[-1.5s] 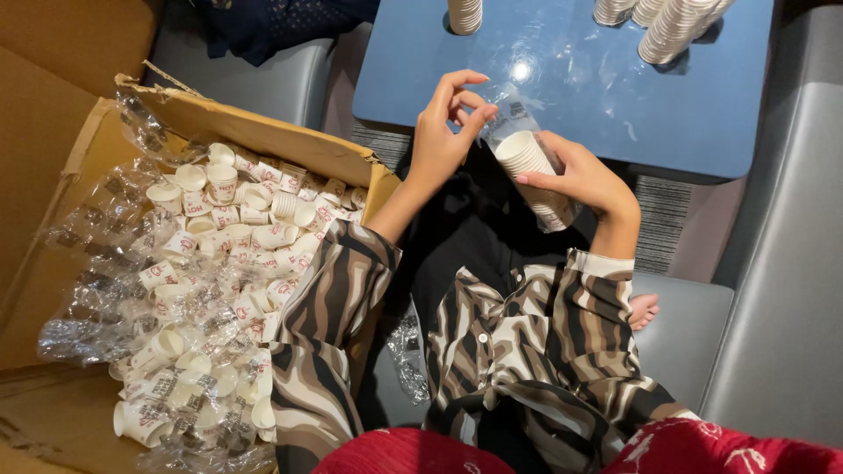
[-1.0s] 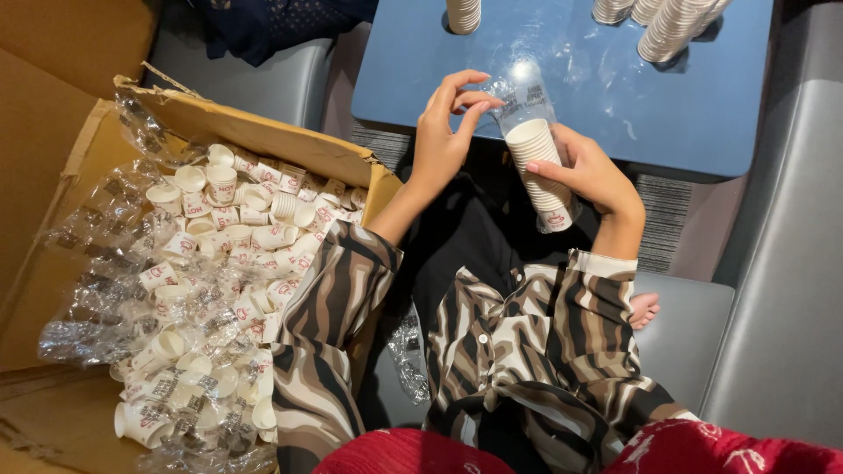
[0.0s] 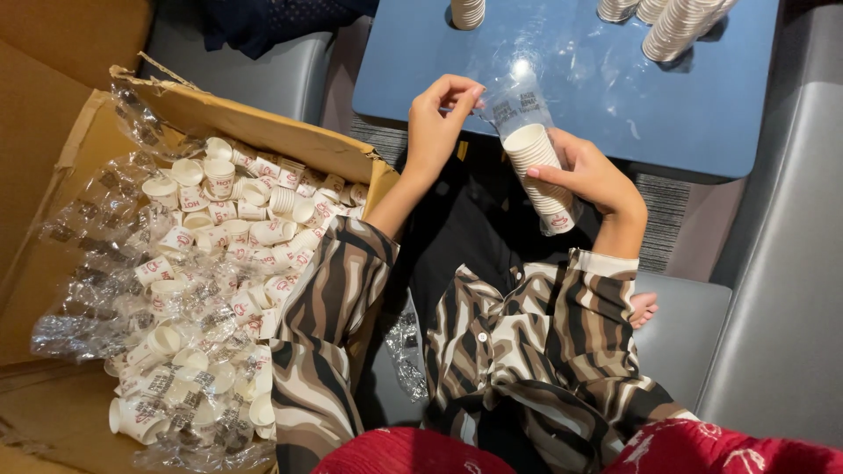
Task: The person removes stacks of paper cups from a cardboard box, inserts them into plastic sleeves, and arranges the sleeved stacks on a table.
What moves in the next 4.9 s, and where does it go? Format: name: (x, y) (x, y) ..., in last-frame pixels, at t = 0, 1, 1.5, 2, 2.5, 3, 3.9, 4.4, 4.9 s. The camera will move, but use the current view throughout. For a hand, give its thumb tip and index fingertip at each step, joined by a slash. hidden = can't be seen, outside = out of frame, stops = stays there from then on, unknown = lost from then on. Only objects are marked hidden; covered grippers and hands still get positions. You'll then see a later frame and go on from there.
stack of paper cups in clear plastic sleeve: (539, 176) (541, 170) (528, 170) (532, 174) (534, 176) (508, 131) (785, 45) (777, 34) (776, 29)
left hand: (477, 88)/(478, 92) (528, 162)/(527, 137) (490, 116)/(500, 75) (521, 145)/(522, 135) (520, 146)/(512, 144) (449, 84)/(460, 96) (478, 108)/(491, 114) stops
right hand: (532, 171)/(524, 142) (526, 166)/(524, 131) (515, 176)/(515, 133) (514, 169)/(516, 130) (511, 170)/(514, 135) (567, 125)/(556, 100) (747, 50)/(827, 47) (733, 42)/(802, 34) (731, 45)/(798, 29)

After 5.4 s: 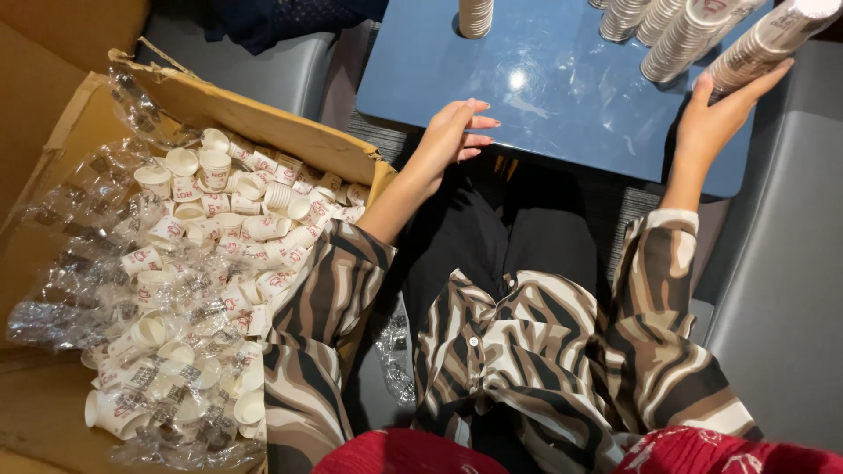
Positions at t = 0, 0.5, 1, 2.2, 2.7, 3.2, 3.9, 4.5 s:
stack of paper cups in clear plastic sleeve: (764, 46) (642, 94) hidden hidden hidden hidden hidden hidden
stack of nested white paper cups: hidden hidden hidden (242, 142) (242, 143) (244, 153) (231, 158) (229, 159)
white paper cup with red print: hidden hidden hidden hidden hidden (186, 169) (211, 162) (212, 163)
left hand: (471, 103)/(486, 109) (226, 156)/(229, 156) (295, 207)/(289, 196) (299, 211)/(295, 209) (305, 222)/(298, 219) (170, 174)/(168, 173) (193, 162)/(191, 154) (195, 164)/(194, 154)
right hand: (705, 83)/(790, 64) (515, 121)/(498, 107) (218, 163)/(215, 158) (245, 164)/(237, 129) (248, 166)/(236, 132) (256, 163)/(235, 141) (239, 175)/(215, 149) (238, 180)/(217, 152)

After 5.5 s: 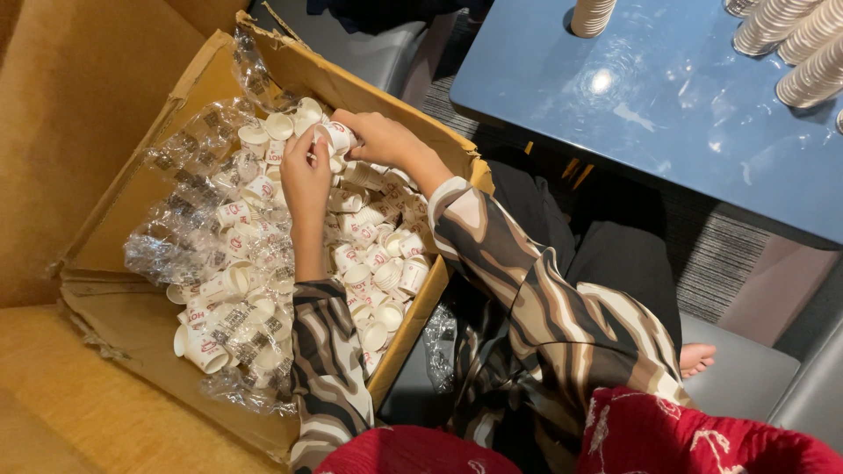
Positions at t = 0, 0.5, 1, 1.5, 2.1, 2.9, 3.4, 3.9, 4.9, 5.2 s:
white paper cup with red print: hidden hidden hidden hidden hidden (303, 140) (305, 138) (323, 139) hidden hidden
left hand: (320, 139)/(317, 125) (336, 143)/(324, 117) (388, 206)/(378, 203) (390, 206)/(380, 197) (375, 189)/(365, 170) (316, 149)/(296, 123) (317, 148)/(306, 139) (313, 142)/(316, 137) (327, 133)/(313, 117) (385, 201)/(382, 198)
right hand: (346, 156)/(334, 129) (350, 166)/(340, 134) (339, 156)/(339, 121) (342, 161)/(339, 128) (347, 163)/(342, 130) (349, 160)/(343, 128) (350, 160)/(344, 128) (347, 162)/(343, 131) (343, 149)/(350, 118) (338, 147)/(349, 119)

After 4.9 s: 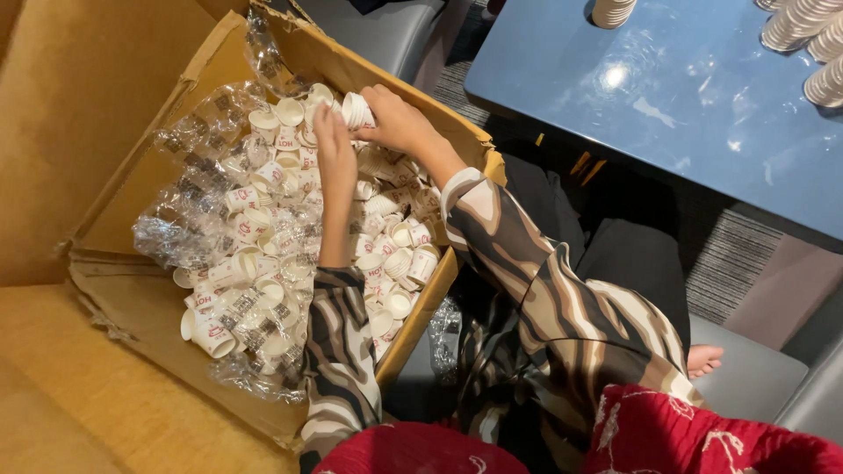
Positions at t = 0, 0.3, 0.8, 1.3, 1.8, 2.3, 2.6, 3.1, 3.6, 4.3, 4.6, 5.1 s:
stack of nested white paper cups: (358, 112) (356, 107) (355, 112) (352, 111) (358, 125) (357, 120) (356, 124) (350, 109) (351, 122) (361, 144) (357, 114) (358, 115)
white paper cup with red print: hidden hidden hidden hidden hidden hidden hidden hidden (290, 130) (356, 149) hidden hidden
left hand: (338, 116)/(324, 100) (393, 188)/(390, 186) (411, 178)/(401, 158) (331, 151)/(308, 98) (357, 143)/(334, 74) (336, 142)/(340, 127) (347, 144)/(352, 127) (390, 225)/(387, 209) (267, 135)/(265, 123) (359, 146)/(352, 142) (402, 172)/(387, 173) (362, 173)/(362, 162)
right hand: (354, 133)/(361, 102) (349, 131)/(361, 102) (350, 135)/(365, 104) (362, 132)/(354, 100) (361, 140)/(352, 117) (363, 140)/(361, 109) (362, 147)/(356, 113) (358, 138)/(360, 105) (361, 146)/(357, 118) (370, 155)/(351, 138) (370, 124)/(358, 100) (375, 127)/(362, 103)

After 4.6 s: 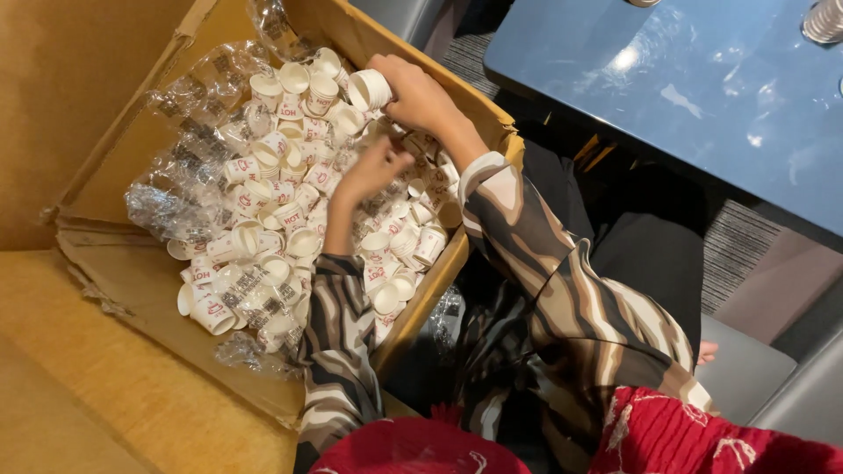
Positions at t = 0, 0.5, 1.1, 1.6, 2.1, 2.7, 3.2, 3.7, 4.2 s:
stack of nested white paper cups: (370, 90) (372, 91) (367, 106) (367, 87) (366, 87) (369, 87) (365, 82) (367, 82) (365, 90)
white paper cup with red print: hidden (375, 160) (357, 112) hidden hidden hidden hidden hidden hidden
white paper cup with red print: hidden hidden hidden hidden (302, 107) (358, 87) hidden hidden hidden
left hand: (412, 154)/(396, 154) (370, 153)/(370, 142) (351, 107)/(331, 78) (417, 197)/(413, 198) (296, 114)/(296, 76) (358, 98)/(353, 82) (414, 169)/(406, 170) (411, 167)/(412, 161) (294, 99)/(293, 96)
right hand: (383, 102)/(372, 76) (388, 105)/(376, 79) (380, 118)/(360, 94) (382, 102)/(369, 75) (378, 103)/(369, 74) (376, 108)/(370, 78) (377, 102)/(371, 70) (379, 102)/(373, 72) (381, 105)/(373, 78)

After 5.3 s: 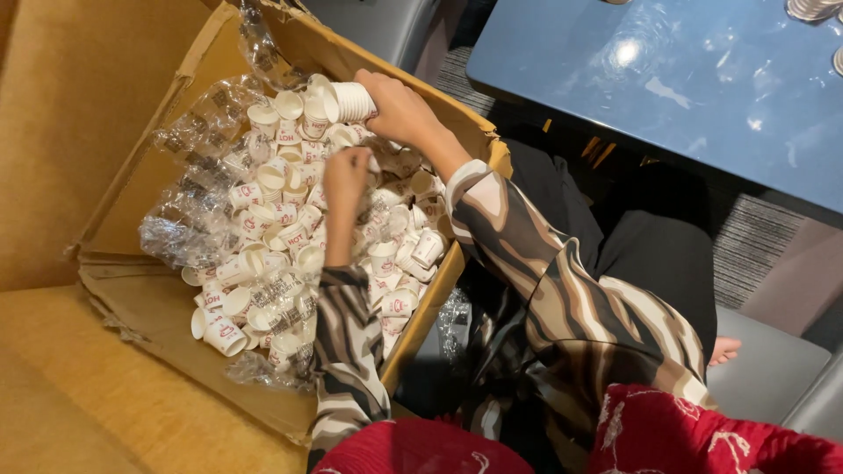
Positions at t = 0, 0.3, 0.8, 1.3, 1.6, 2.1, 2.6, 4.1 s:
stack of nested white paper cups: (349, 101) (349, 104) (346, 82) (343, 84) (346, 84) (337, 100) (345, 95) (338, 107)
white paper cup with red print: (369, 162) (311, 98) hidden hidden hidden hidden hidden hidden
left hand: (367, 149)/(367, 154) (299, 116)/(302, 111) (323, 138)/(305, 116) (426, 185)/(422, 184) (422, 170)/(418, 172) (271, 115)/(265, 117) (316, 161)/(306, 147) (283, 182)/(263, 164)

